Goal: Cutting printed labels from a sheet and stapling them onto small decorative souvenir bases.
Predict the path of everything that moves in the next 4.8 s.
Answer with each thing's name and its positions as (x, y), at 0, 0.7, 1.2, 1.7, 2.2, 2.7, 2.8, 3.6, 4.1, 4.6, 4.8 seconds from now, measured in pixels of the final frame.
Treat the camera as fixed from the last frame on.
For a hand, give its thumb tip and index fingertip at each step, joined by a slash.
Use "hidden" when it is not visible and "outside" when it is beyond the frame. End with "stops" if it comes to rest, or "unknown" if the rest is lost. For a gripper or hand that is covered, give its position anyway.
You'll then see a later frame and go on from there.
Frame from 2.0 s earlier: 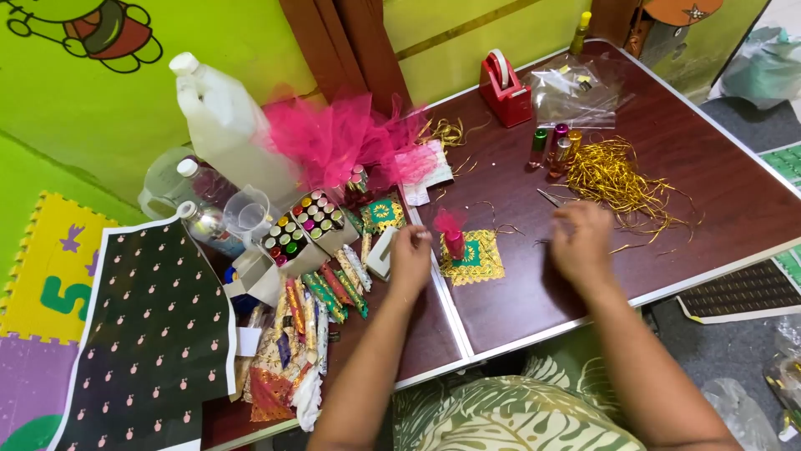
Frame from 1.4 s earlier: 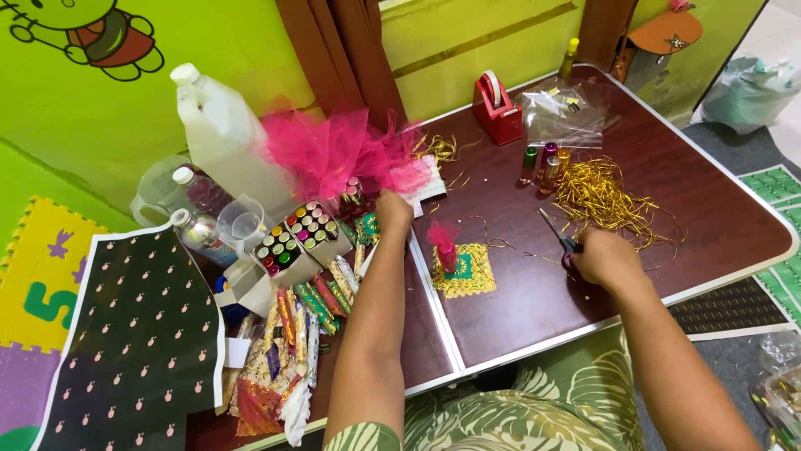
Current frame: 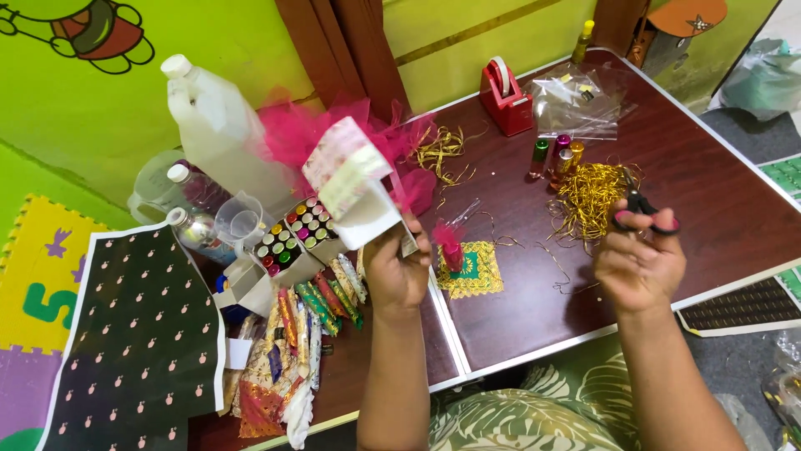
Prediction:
black-handled scissors: (638, 207) (490, 344) (486, 348) (488, 338) stops
pastel printed label sheet: (354, 179) (384, 214) (466, 230) (483, 229) stops
left hand: (400, 226)/(404, 215) (396, 256)/(369, 231) (451, 268)/(441, 279) (467, 271)/(453, 285) (466, 271)/(452, 285) (470, 272)/(459, 283) stops
right hand: (666, 211)/(627, 206) (487, 382)/(480, 343) (489, 382)/(474, 335) (486, 371)/(481, 331) (483, 368)/(478, 332) (484, 367)/(480, 334) (484, 365)/(478, 332) (488, 368)/(482, 335) stops

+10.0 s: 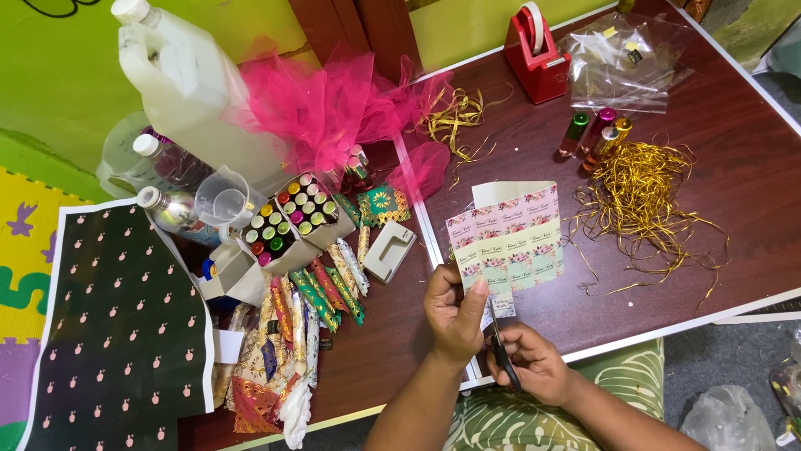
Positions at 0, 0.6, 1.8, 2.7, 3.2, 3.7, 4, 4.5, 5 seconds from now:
black-handled scissors: (498, 345) (496, 343) (496, 349) (657, 243) (637, 246) (570, 301) (569, 277) (568, 250) (570, 254)
pastel printed label sheet: (506, 241) (502, 238) (483, 235) (567, 235) (564, 220) (572, 200) (564, 192) (584, 179) (596, 181)
left hand: (482, 284)/(471, 294) (481, 282)/(466, 298) (463, 283)/(456, 279) (505, 270)/(483, 242) (498, 236)/(488, 223) (504, 214)/(493, 202) (503, 206)/(493, 198) (529, 212)/(518, 201) (533, 212)/(523, 204)
right hand: (499, 377)/(490, 348) (496, 373)/(490, 347) (497, 380)/(491, 354) (578, 243)/(620, 213) (585, 259)/(616, 226) (564, 340)/(563, 297) (584, 319)/(560, 281) (575, 289)/(554, 254) (576, 293)/(570, 262)

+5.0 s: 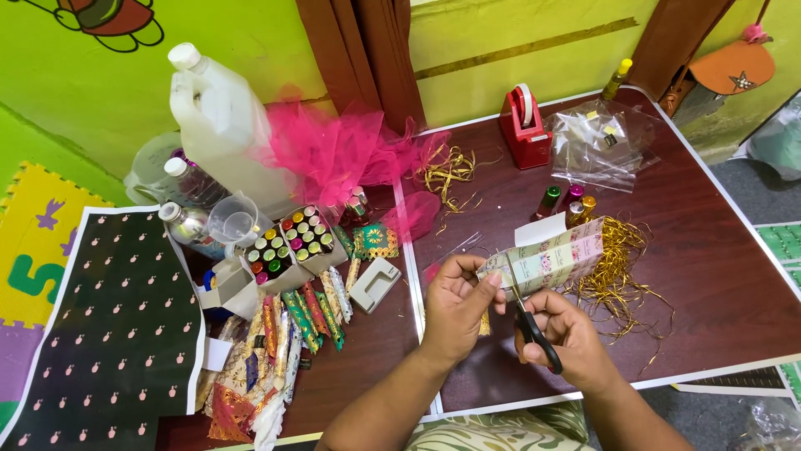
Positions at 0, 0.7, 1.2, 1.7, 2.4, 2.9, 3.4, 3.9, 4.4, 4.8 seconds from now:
black-handled scissors: (524, 316) (524, 322) (525, 328) (528, 332) (530, 335) (529, 335) (525, 337) (523, 339) (520, 333) (511, 335)
pastel printed label sheet: (548, 258) (550, 261) (555, 265) (563, 269) (564, 269) (558, 268) (561, 269) (561, 270) (555, 269) (513, 236)
small cut paper label: hidden hidden hidden hidden hidden hidden hidden (497, 289) (492, 283) (457, 246)
left hand: (496, 277)/(489, 268) (497, 282)/(490, 273) (501, 288)/(494, 279) (503, 294)/(494, 282) (504, 295)/(495, 283) (504, 295)/(493, 282) (498, 283)/(492, 292) (497, 283)/(493, 291) (494, 277)/(490, 289) (454, 240)/(453, 247)
right hand: (523, 350)/(525, 322) (523, 358)/(524, 326) (528, 366)/(527, 331) (530, 369)/(531, 334) (526, 369)/(532, 335) (519, 369)/(531, 335) (518, 374)/(527, 338) (515, 371)/(524, 339) (511, 364)/(524, 334) (502, 370)/(515, 336)

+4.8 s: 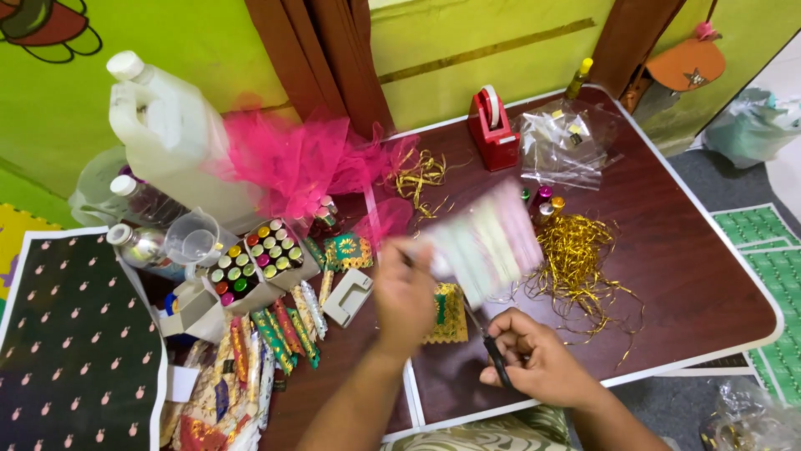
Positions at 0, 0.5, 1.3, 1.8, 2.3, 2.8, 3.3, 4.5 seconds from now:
black-handled scissors: (488, 341) (504, 277) (502, 270) (502, 270) (502, 270) (502, 270) (502, 270) hidden
pastel printed label sheet: (483, 244) (361, 229) (345, 238) stops
small cut paper label: (428, 256) (345, 250) (340, 291) (419, 345) (418, 358) (241, 366) (225, 334) (383, 249)
grey hole punch: (348, 297) (348, 297) (348, 297) (348, 297) (348, 297) (353, 283) (274, 288) (446, 250)
left hand: (424, 250)/(423, 257) (351, 252)/(345, 249) (343, 292)/(335, 280) (420, 343)/(413, 337) (416, 359)/(409, 349) (240, 365)/(234, 358) (220, 338)/(210, 332) (386, 256)/(382, 251)
right hand: (481, 377)/(491, 341) (511, 301)/(518, 281) (494, 291)/(497, 283) (482, 325)/(480, 321) (460, 343)/(460, 344) (324, 302)/(322, 288) (301, 289)/(305, 282) (438, 289)/(457, 218)

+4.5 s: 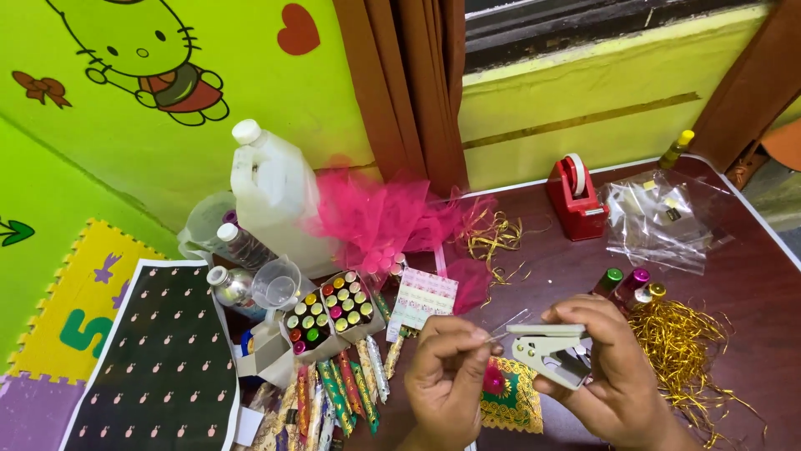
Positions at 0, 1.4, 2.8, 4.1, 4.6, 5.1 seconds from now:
small cut paper label: (482, 341) (501, 367) hidden hidden hidden hidden
grey hole punch: (551, 352) (540, 381) (533, 365) (532, 368) (533, 367) (542, 365)
left hand: (484, 348)/(481, 343) (498, 378)/(498, 376) (492, 364)/(493, 363) (493, 365)/(493, 361) (494, 366)/(494, 362) (505, 369)/(503, 366)
right hand: (534, 387)/(561, 314) (516, 412)/(553, 366) (522, 393)/(541, 354) (522, 409)/(537, 350) (524, 406)/(538, 353) (532, 400)/(548, 362)

